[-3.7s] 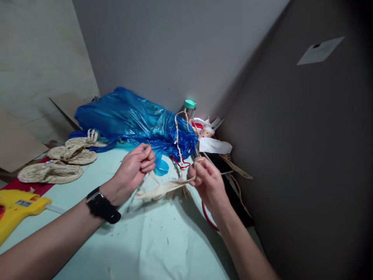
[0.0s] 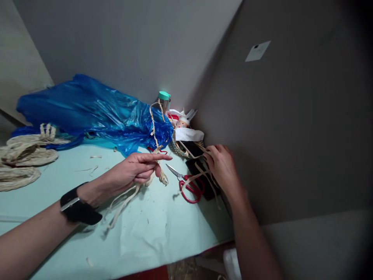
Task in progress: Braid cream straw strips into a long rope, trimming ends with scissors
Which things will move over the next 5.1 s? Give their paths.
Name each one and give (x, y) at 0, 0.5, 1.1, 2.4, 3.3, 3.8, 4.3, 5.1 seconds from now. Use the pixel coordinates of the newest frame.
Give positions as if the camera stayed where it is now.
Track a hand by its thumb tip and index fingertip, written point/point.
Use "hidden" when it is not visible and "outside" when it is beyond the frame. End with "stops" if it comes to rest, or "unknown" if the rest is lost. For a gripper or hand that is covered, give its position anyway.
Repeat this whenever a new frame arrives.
bunch of cream straw strips: (128, 198) (131, 204) (133, 201) (158, 172) (154, 167) (181, 182) (185, 181) (175, 185)
single cream straw strip: (195, 177) (205, 179) stops
left hand: (158, 170)/(170, 160) (162, 165)/(161, 141) (163, 168)/(167, 172) (151, 176)/(146, 187) (154, 168)/(146, 176) (156, 156)/(152, 165) (162, 170)/(158, 171) (155, 168)/(154, 166)
right hand: (206, 153)/(205, 153) (158, 164)/(156, 168) (163, 160)/(161, 164) (169, 171)/(165, 163) (163, 175)/(158, 179) (165, 160)/(165, 167) (177, 151)/(178, 155) (157, 166)/(164, 174)

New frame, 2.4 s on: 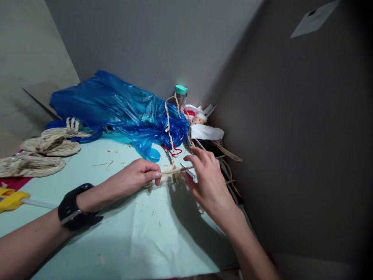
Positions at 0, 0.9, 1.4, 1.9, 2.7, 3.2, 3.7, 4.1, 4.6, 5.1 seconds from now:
bunch of cream straw strips: (172, 172) (167, 166) (196, 186) (201, 184) (189, 187) (190, 183) (190, 184) (170, 164) (170, 163) (164, 167)
left hand: (164, 176)/(158, 188) (168, 167)/(159, 175) (170, 155)/(165, 163) (175, 169)/(171, 169) (169, 166)/(168, 165) (169, 161)/(167, 166) stops
right hand: (184, 171)/(179, 163) (177, 175)/(171, 179) (179, 159)/(180, 167) (193, 149)/(194, 154) (170, 165)/(178, 174) (172, 163)/(177, 172) (172, 164)/(175, 174) (171, 169)/(173, 175) (176, 169)/(177, 176) (176, 170)/(173, 181)

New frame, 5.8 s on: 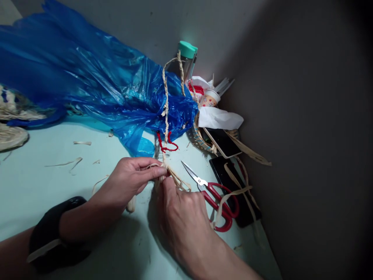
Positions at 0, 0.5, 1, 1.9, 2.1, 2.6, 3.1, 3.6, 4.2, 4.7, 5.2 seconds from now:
bunch of cream straw strips: (159, 173) (159, 217) (157, 225) (154, 225) (154, 223) (153, 224) (148, 221) (149, 219) (82, 214) hidden hidden
left hand: (169, 167)/(166, 174) (168, 168)/(165, 173) (165, 169)/(163, 154) (158, 173)/(165, 156) (164, 177)/(160, 158) (156, 173)/(161, 161) (149, 173)/(148, 177) (152, 171)/(154, 171) (159, 177)/(156, 183) (169, 173)/(161, 185) unknown
right hand: (170, 197)/(163, 188) (182, 171)/(179, 174) (153, 178)/(159, 183) (157, 168)/(163, 179) (157, 166)/(162, 175) (155, 169)/(160, 180) (156, 169)/(159, 171) (158, 174)/(164, 172) (159, 174)/(166, 174) (160, 170)/(164, 171) (168, 176)/(166, 181)

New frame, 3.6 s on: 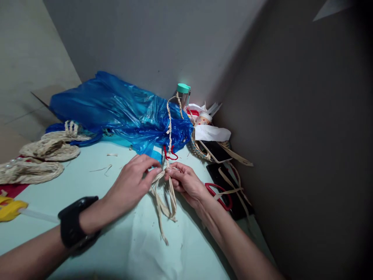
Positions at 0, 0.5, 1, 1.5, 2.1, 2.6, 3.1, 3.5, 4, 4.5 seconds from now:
bunch of cream straw strips: (160, 202) (120, 195) hidden hidden hidden hidden hidden hidden hidden hidden
left hand: (162, 169)/(163, 171) (167, 174)/(165, 180) (173, 171)/(168, 181) unknown
right hand: (166, 171)/(170, 171) (167, 171)/(172, 172) (167, 170)/(170, 172) (173, 176)/(172, 181) (164, 190)/(161, 190) (165, 172)/(164, 183) (167, 176)/(168, 191) (166, 175)/(164, 186) (164, 174)/(160, 181) (164, 179)/(164, 176)

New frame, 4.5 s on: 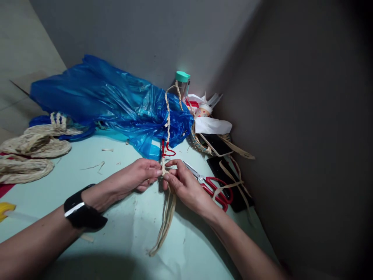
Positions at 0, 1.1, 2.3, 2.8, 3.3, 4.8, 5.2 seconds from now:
single cream straw strip: (227, 187) (227, 187) (227, 187) (250, 190) (194, 176) (125, 203) (129, 218)
left hand: (167, 172)/(165, 178) (165, 175)/(154, 182) (167, 168)/(163, 170) (231, 193)/(240, 197) (219, 153)/(211, 155) (153, 170)/(150, 178) (153, 177)/(150, 177)
right hand: (164, 175)/(164, 171) (158, 194)/(157, 190) (159, 171)/(160, 183) (192, 151)/(186, 167) unknown

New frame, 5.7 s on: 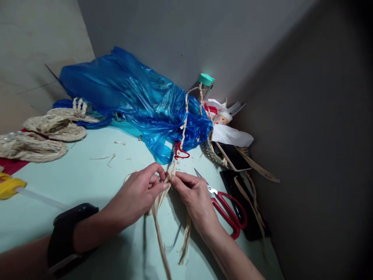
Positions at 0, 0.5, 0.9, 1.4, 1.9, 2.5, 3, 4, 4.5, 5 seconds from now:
single cream straw strip: (157, 229) (141, 226) (138, 219) (164, 242) (165, 237) (164, 238) (163, 245) (159, 243) (156, 251) (158, 253)
left hand: (168, 181)/(165, 181) (169, 183)/(160, 189) (166, 183)/(161, 191) (162, 184)/(161, 194) (161, 183)/(159, 193) (159, 186)/(158, 194) (159, 190)/(161, 198) (174, 181)/(177, 180) (170, 181)/(169, 188) (169, 181)/(169, 181)
right hand: (171, 176)/(163, 180) (169, 177)/(164, 186) (168, 176)/(160, 182) (165, 179)/(161, 187) (169, 180)/(165, 192) (168, 179)/(165, 194) (167, 180)/(158, 185) (169, 180)/(160, 191) (178, 195)/(173, 195) (168, 195)/(164, 192)

